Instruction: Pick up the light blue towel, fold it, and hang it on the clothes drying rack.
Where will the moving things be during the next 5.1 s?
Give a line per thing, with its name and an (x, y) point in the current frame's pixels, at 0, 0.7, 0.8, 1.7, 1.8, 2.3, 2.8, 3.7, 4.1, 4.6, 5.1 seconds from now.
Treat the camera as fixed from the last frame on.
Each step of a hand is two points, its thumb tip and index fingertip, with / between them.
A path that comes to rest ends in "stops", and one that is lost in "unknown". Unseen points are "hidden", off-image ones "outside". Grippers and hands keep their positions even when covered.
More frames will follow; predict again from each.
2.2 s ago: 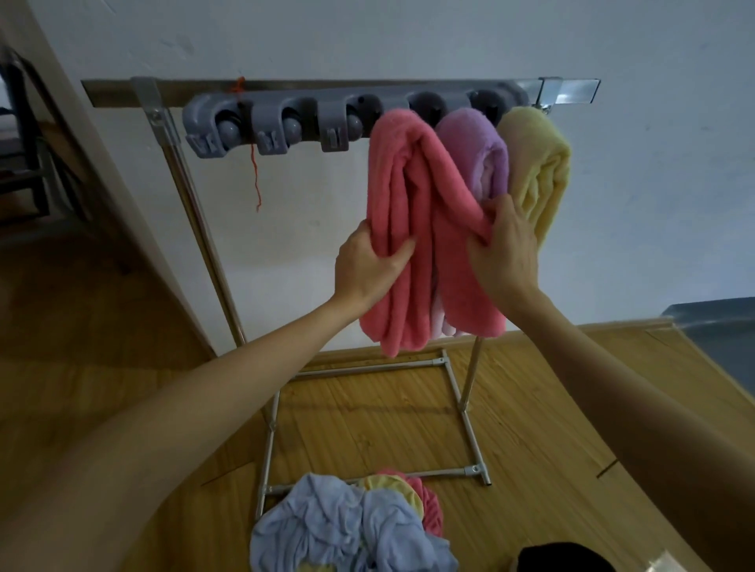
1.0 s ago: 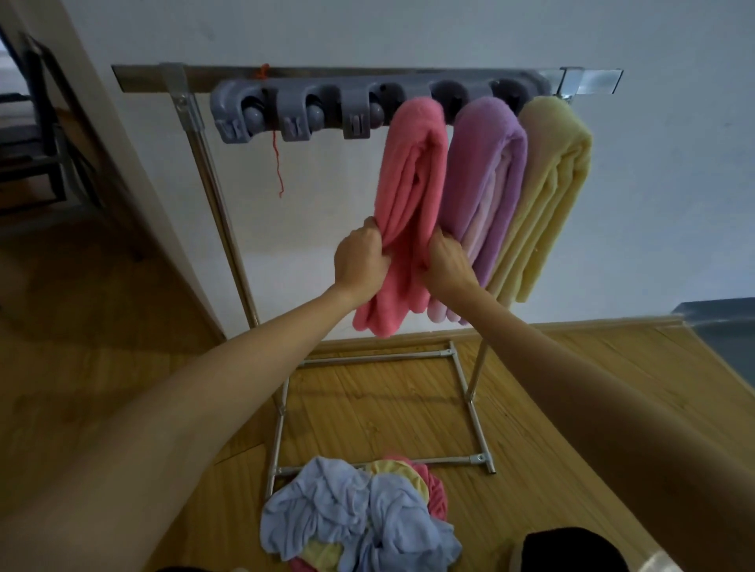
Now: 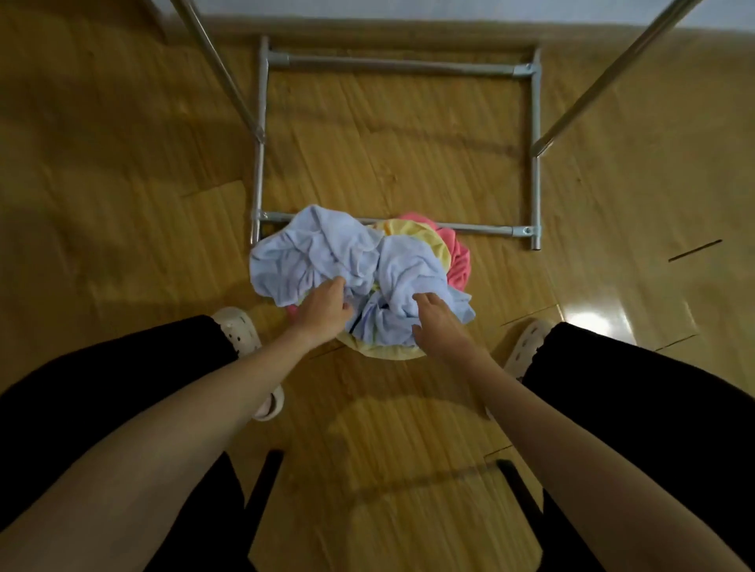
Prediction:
plain light blue towel: (313, 254) (306, 247) (304, 248) (301, 437) (291, 504) hidden hidden hidden hidden hidden hidden
left hand: (347, 303)/(343, 299) (353, 247)/(353, 250) (354, 245)/(355, 247) (249, 337)/(257, 358) (277, 375)/(269, 417) unknown
right hand: (418, 321)/(417, 301) (389, 279)/(392, 248) (381, 267)/(382, 231) (428, 282)/(398, 260) (465, 287)/(424, 257) unknown

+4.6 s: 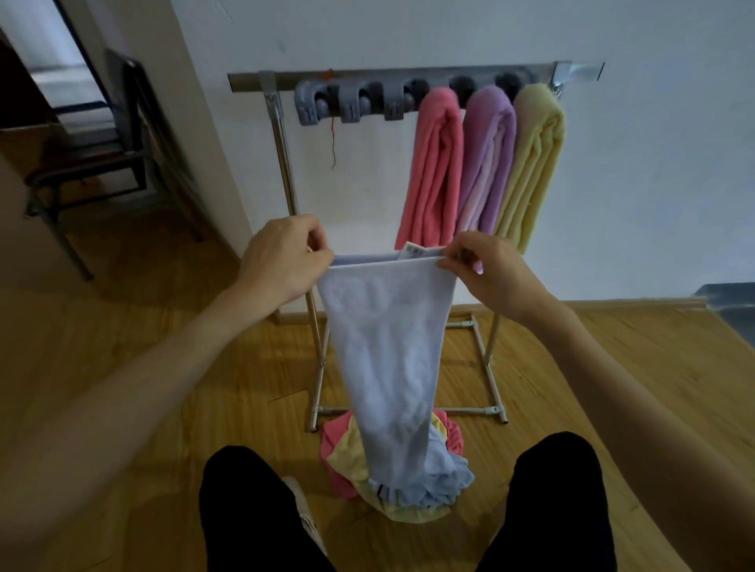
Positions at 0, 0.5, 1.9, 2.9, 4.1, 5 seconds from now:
plain light blue towel: (389, 360) (408, 393) (396, 398) (404, 354) (379, 371) (408, 364)
left hand: (327, 244)/(328, 248) (380, 328)/(427, 316) (407, 296)/(405, 294) (420, 252)/(406, 230) (383, 335)/(376, 349) (391, 367)/(365, 373)
right hand: (443, 260)/(448, 260) (452, 281)/(439, 280) (421, 279)/(421, 276) (433, 250)/(429, 229) (461, 368)/(464, 365) (444, 339)/(441, 339)

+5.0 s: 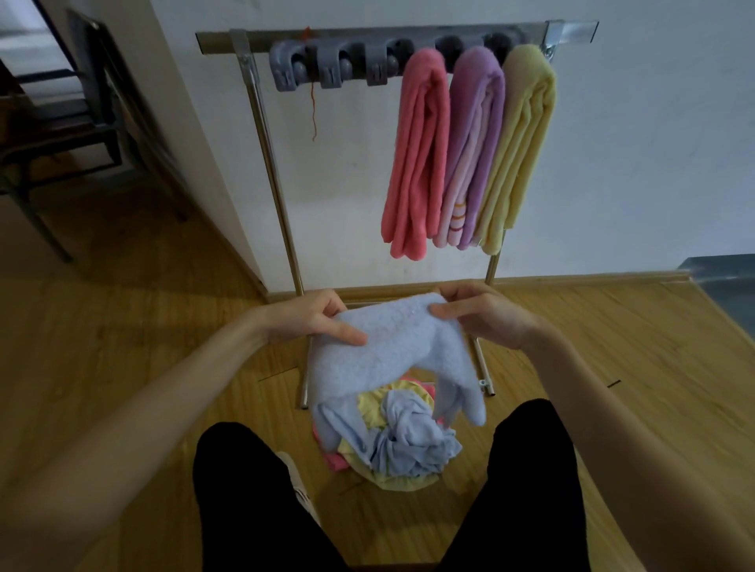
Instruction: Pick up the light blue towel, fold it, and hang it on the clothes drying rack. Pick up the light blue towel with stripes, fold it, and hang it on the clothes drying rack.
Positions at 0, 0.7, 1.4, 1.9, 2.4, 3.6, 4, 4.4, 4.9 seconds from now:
plain light blue towel: hidden (331, 182) (352, 17) outside (369, 97) (332, 215) (340, 238) (377, 179) (377, 179)
light blue towel with stripes: (413, 439) (413, 439) (413, 439) (413, 439) (413, 439) (413, 439) (413, 439) (413, 439) (407, 404)
left hand: (373, 343)/(348, 350) (345, 295)/(351, 301) (307, 76)/(323, 40) (337, 63)/(344, 48) (352, 134)/(356, 119) (341, 245)/(332, 245) (359, 261)/(348, 256) (366, 343)/(364, 334) (380, 431)/(377, 434)
right hand: (428, 313)/(425, 314) (428, 302)/(407, 308) (414, 72)/(396, 69) (395, 82)/(393, 52) (390, 151)/(395, 126) (369, 222)/(375, 214) (376, 243)/(381, 231) (412, 340)/(411, 327) (398, 432)/(391, 427)

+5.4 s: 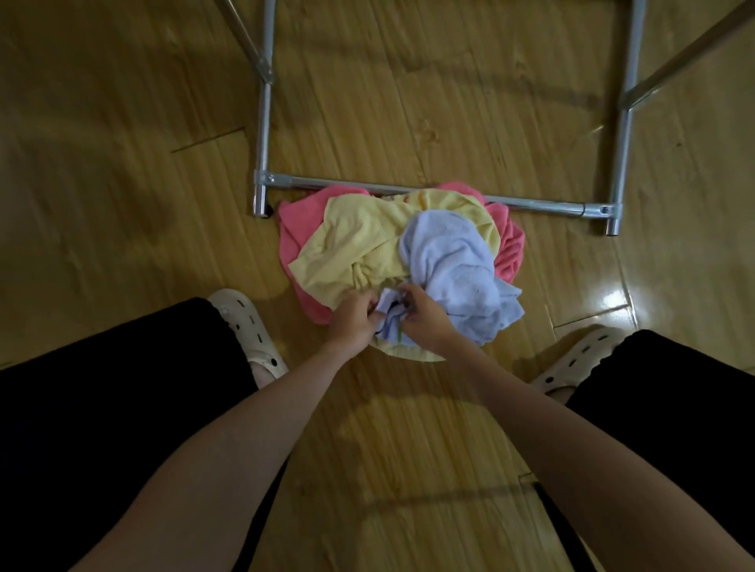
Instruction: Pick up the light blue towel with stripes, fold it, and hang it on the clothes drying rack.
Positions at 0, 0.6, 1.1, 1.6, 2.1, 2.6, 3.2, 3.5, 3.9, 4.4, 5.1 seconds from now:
light blue towel with stripes: (454, 281) (492, 359) hidden hidden hidden hidden hidden hidden hidden hidden hidden
left hand: (381, 311)/(376, 318) (422, 355)/(414, 362) unknown
right hand: (406, 309)/(401, 293) (460, 360)/(484, 397) unknown

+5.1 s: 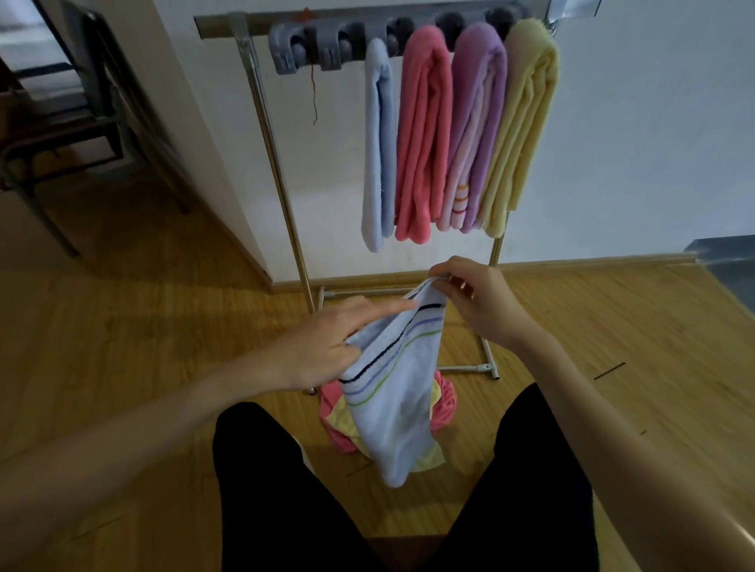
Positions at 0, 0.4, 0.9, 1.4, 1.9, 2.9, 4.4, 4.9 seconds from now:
light blue towel with stripes: (395, 383) (393, 390) (405, 384) (401, 382) (390, 371) (388, 320) (397, 339) (384, 293)
left hand: (357, 346)/(419, 301) (358, 379)/(401, 370) (384, 351)/(381, 355) (403, 302)/(395, 309) (409, 287)/(391, 296) (389, 353)/(386, 347) (371, 335)/(362, 336) (346, 263)/(356, 276)
right hand: (440, 281)/(429, 275) (418, 291)/(407, 289) (425, 288)/(420, 279) (420, 282)/(424, 274) (414, 282)/(411, 276) (405, 219)/(404, 207) (438, 313)/(440, 312) (446, 289)/(417, 300)

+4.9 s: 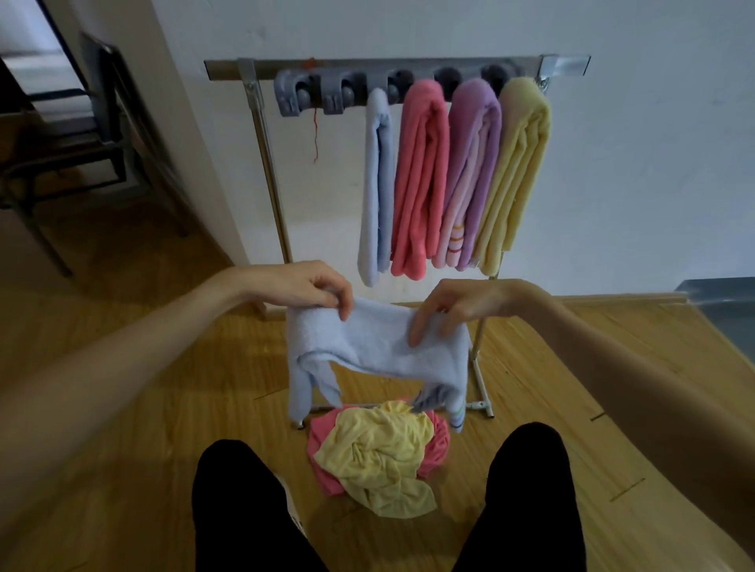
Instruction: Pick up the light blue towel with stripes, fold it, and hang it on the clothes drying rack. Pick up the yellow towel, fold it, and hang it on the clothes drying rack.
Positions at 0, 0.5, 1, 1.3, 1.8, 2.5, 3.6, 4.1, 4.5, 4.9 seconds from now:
light blue towel with stripes: (377, 339) (387, 168) (389, 63) (382, 81) (387, 182) (407, 185) (387, 191) (385, 183) (396, 210) hidden
left hand: (340, 306)/(349, 320) (337, 177)/(358, 150) (336, 75)/(356, 38) (347, 100)/(357, 70) (364, 146)/(372, 113) (322, 220)/(315, 221) (341, 201)/(337, 205) (349, 209)/(346, 209) (354, 322)/(351, 304) (367, 462)/(368, 452)
right hand: (440, 337)/(411, 346) (434, 180)/(428, 180) (418, 83)/(416, 76) (399, 112)/(402, 82) (401, 152)/(394, 124) (412, 207)/(416, 197) (393, 225)/(397, 213) (380, 227)/(389, 206) (400, 313)/(403, 290) (401, 442)/(406, 422)

